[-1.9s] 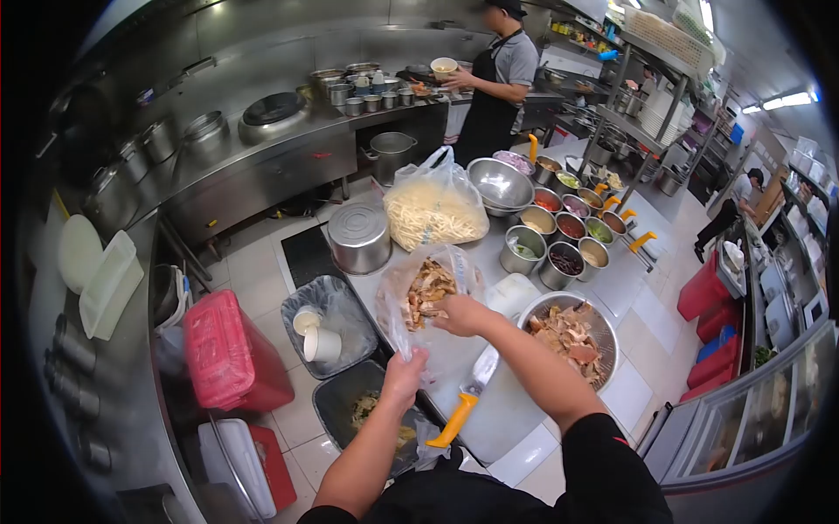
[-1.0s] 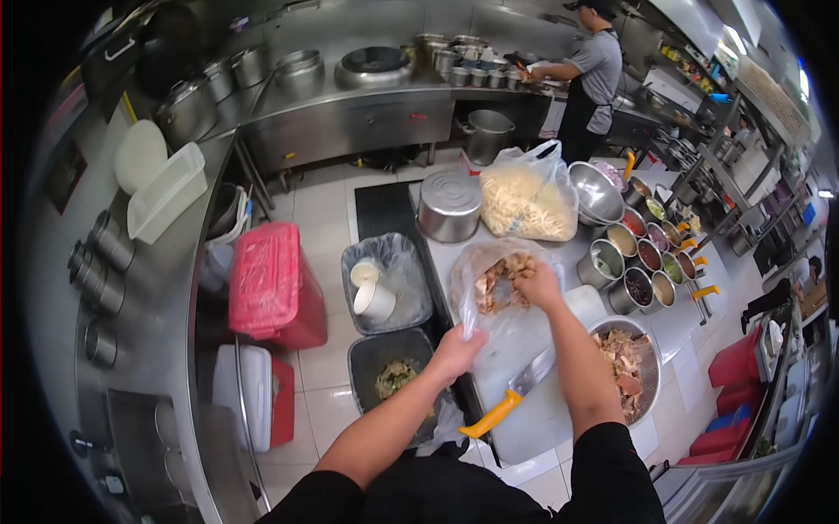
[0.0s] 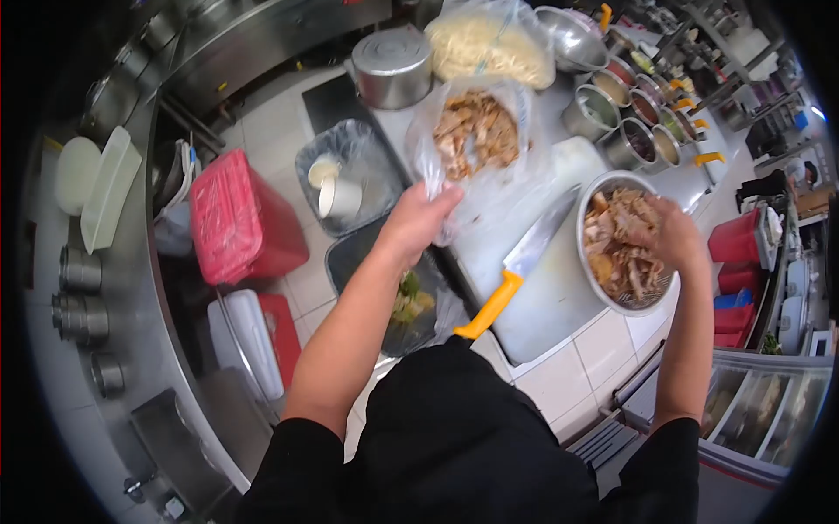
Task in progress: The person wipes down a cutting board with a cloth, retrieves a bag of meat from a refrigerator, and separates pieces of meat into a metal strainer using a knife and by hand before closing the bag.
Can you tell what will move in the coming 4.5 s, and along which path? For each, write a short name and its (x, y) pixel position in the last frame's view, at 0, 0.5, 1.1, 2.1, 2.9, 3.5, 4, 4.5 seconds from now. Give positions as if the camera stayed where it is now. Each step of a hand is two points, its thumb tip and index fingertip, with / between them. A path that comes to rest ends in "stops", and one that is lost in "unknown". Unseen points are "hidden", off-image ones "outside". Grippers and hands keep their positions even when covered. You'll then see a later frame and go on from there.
round metal strainer: (629, 244) (629, 244) (629, 244) (629, 244) (629, 244) (629, 244) (626, 241) (658, 247)
handful of meat pieces: hidden hidden hidden (492, 122) (644, 234) hidden hidden hidden
left hand: (456, 191)/(455, 197) (461, 203)/(462, 212) (467, 202)/(463, 207) (468, 202)/(468, 205) (466, 205)/(464, 207) (441, 216)/(443, 216) (399, 278)/(400, 276) (375, 292)/(378, 295)
right hand: (633, 232)/(643, 198) (468, 146)/(486, 110) (493, 136)/(501, 118) (494, 116)/(493, 111) (623, 255)/(637, 225) (631, 257)/(644, 239) (647, 302)/(644, 299) (660, 308)/(659, 290)

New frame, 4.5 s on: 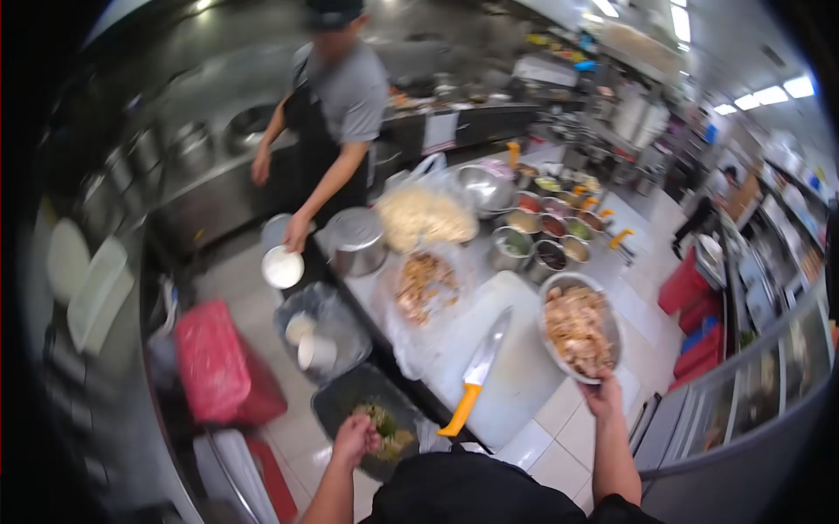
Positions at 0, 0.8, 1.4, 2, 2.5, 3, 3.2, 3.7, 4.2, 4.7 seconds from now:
clear plastic bag of meat: (426, 293) (426, 293) (426, 293) (447, 261) (486, 291) (485, 309) (494, 309) (486, 319) (466, 317) (482, 317)
round metal strainer: (579, 327) (562, 208) (588, 200) stops
left hand: (367, 418)/(369, 421) (386, 454)/(366, 448) (414, 392)/(363, 371) (406, 255)/(398, 265) (455, 234)/(448, 222) (481, 251)/(472, 257) (480, 249)/(485, 262) (478, 274)/(484, 258) (415, 306)/(405, 312) (463, 263)/(459, 286)
right hand: (598, 368)/(594, 357) (572, 230)/(570, 228) (526, 249)/(525, 252) (501, 192)/(496, 185) (526, 207)/(519, 200) (498, 263)/(486, 249) (510, 269)/(502, 258) (484, 263)/(467, 257) (507, 279)/(511, 278) (500, 242)/(499, 251)

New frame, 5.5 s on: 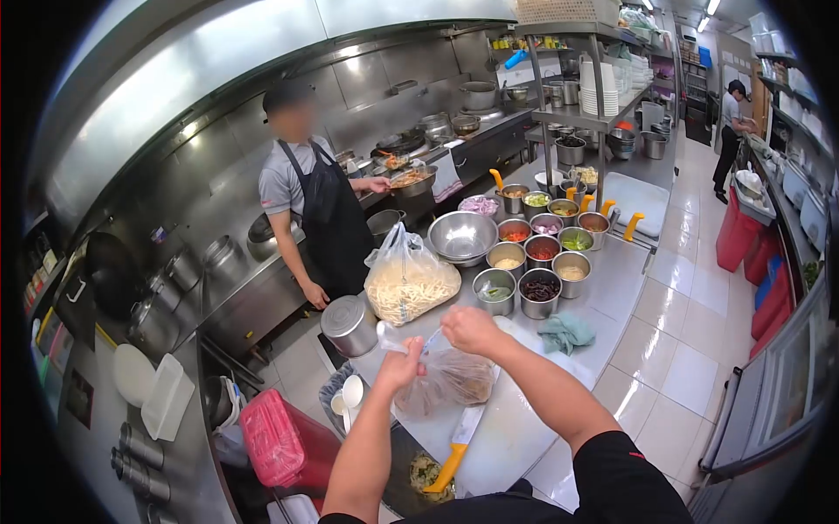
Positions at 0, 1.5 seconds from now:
left hand: (421, 345)/(421, 353) (429, 393)/(417, 367)
right hand: (445, 333)/(448, 333) (448, 358)/(442, 340)

